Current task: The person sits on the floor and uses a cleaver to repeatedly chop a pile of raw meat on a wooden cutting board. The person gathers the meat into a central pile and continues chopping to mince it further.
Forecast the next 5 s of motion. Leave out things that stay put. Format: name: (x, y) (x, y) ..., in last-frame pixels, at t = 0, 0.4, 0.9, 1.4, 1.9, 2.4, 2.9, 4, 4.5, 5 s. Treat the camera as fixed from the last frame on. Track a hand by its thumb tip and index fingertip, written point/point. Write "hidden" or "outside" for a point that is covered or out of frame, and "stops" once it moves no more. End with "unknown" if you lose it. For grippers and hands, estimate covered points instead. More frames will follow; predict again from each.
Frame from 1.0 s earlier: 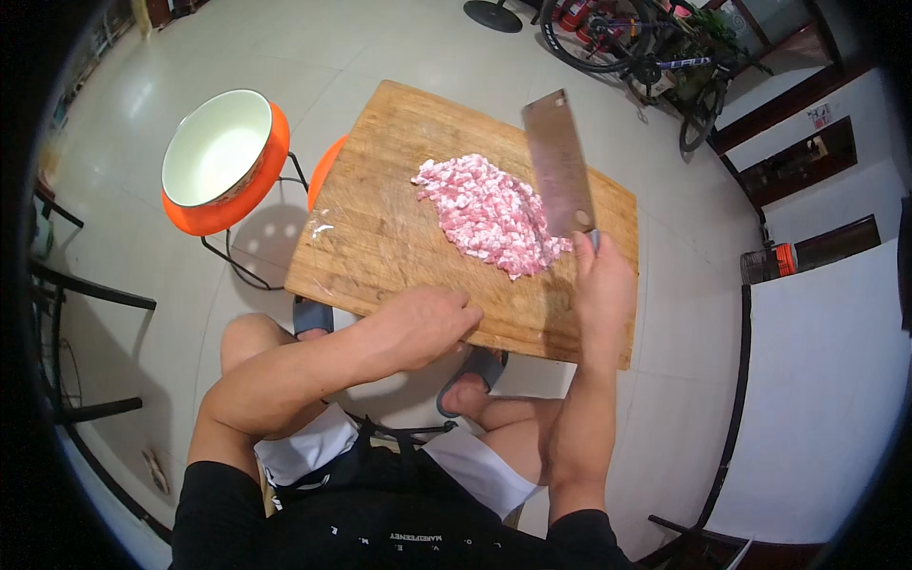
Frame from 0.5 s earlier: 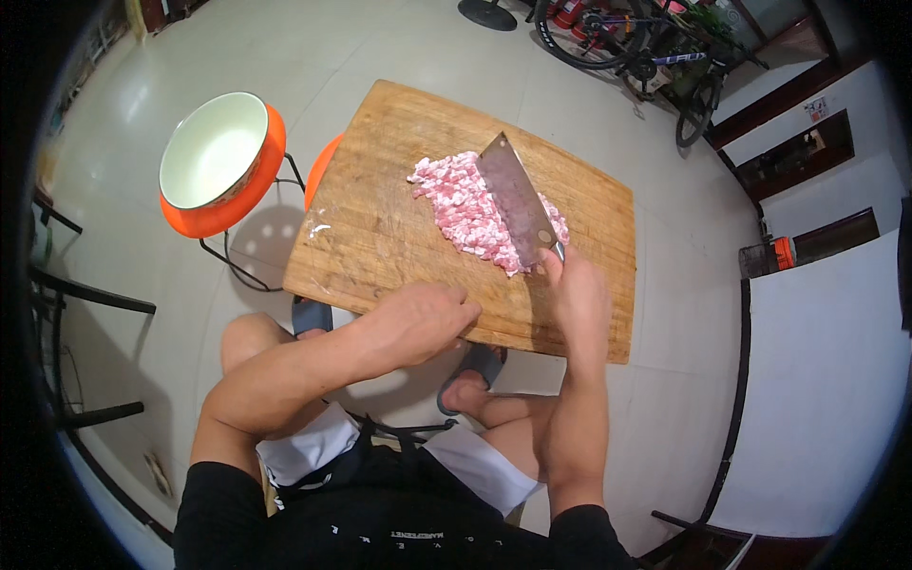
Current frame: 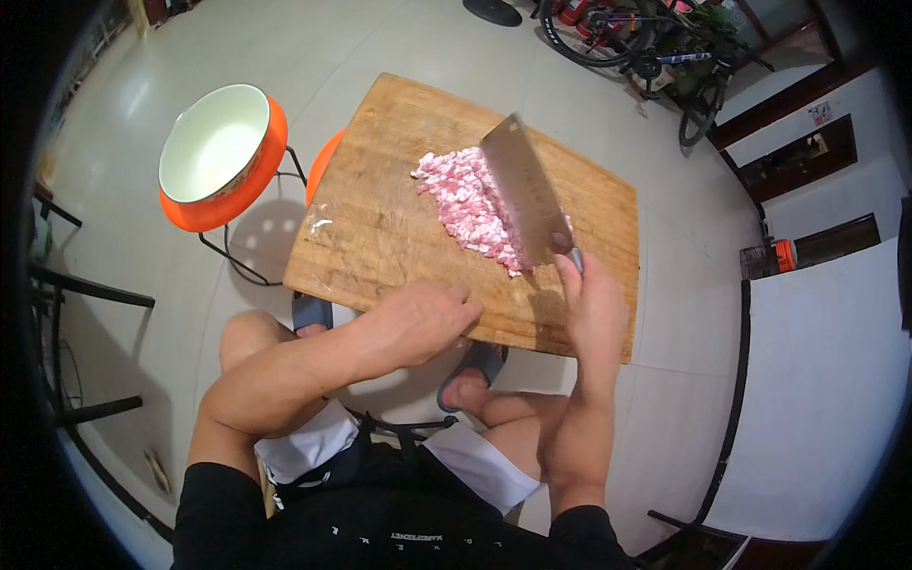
steel meat cleaver: (529, 197) (538, 188) (506, 218) (504, 199) (519, 184) (476, 216) (491, 197) (492, 192) (473, 216) (473, 195)
right hand: (559, 258)/(574, 272) (560, 260)/(574, 275) (543, 269)/(559, 277) (539, 261)/(557, 274) (539, 263)/(556, 277) (514, 274)/(538, 285) (526, 268)/(546, 280) (525, 270)/(546, 279) (513, 269)/(537, 281) (514, 261)/(535, 274)

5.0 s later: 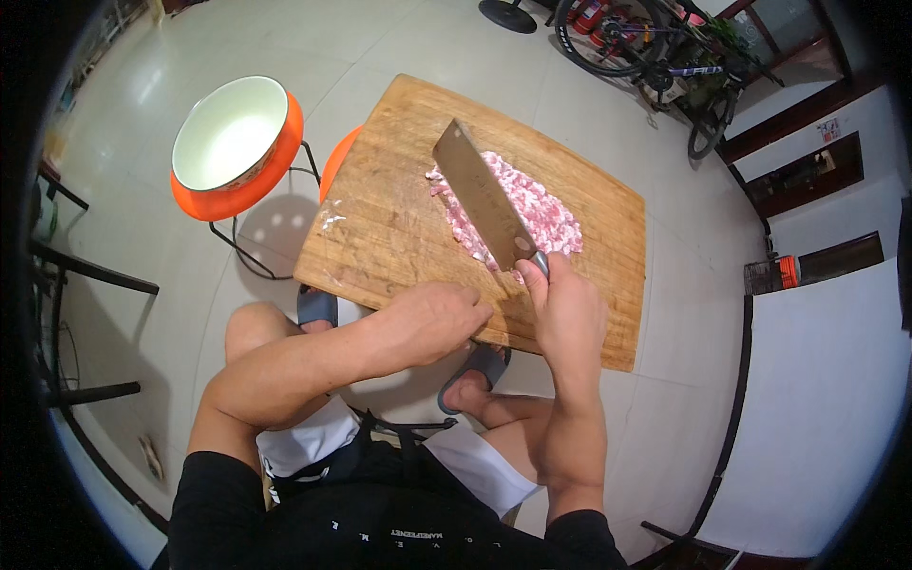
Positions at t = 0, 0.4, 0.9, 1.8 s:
steel meat cleaver: (486, 198) (503, 176) (473, 203) (517, 177)
right hand: (523, 265)/(543, 279) (530, 252)/(550, 270) (512, 248)/(536, 263) (551, 241)/(563, 255)

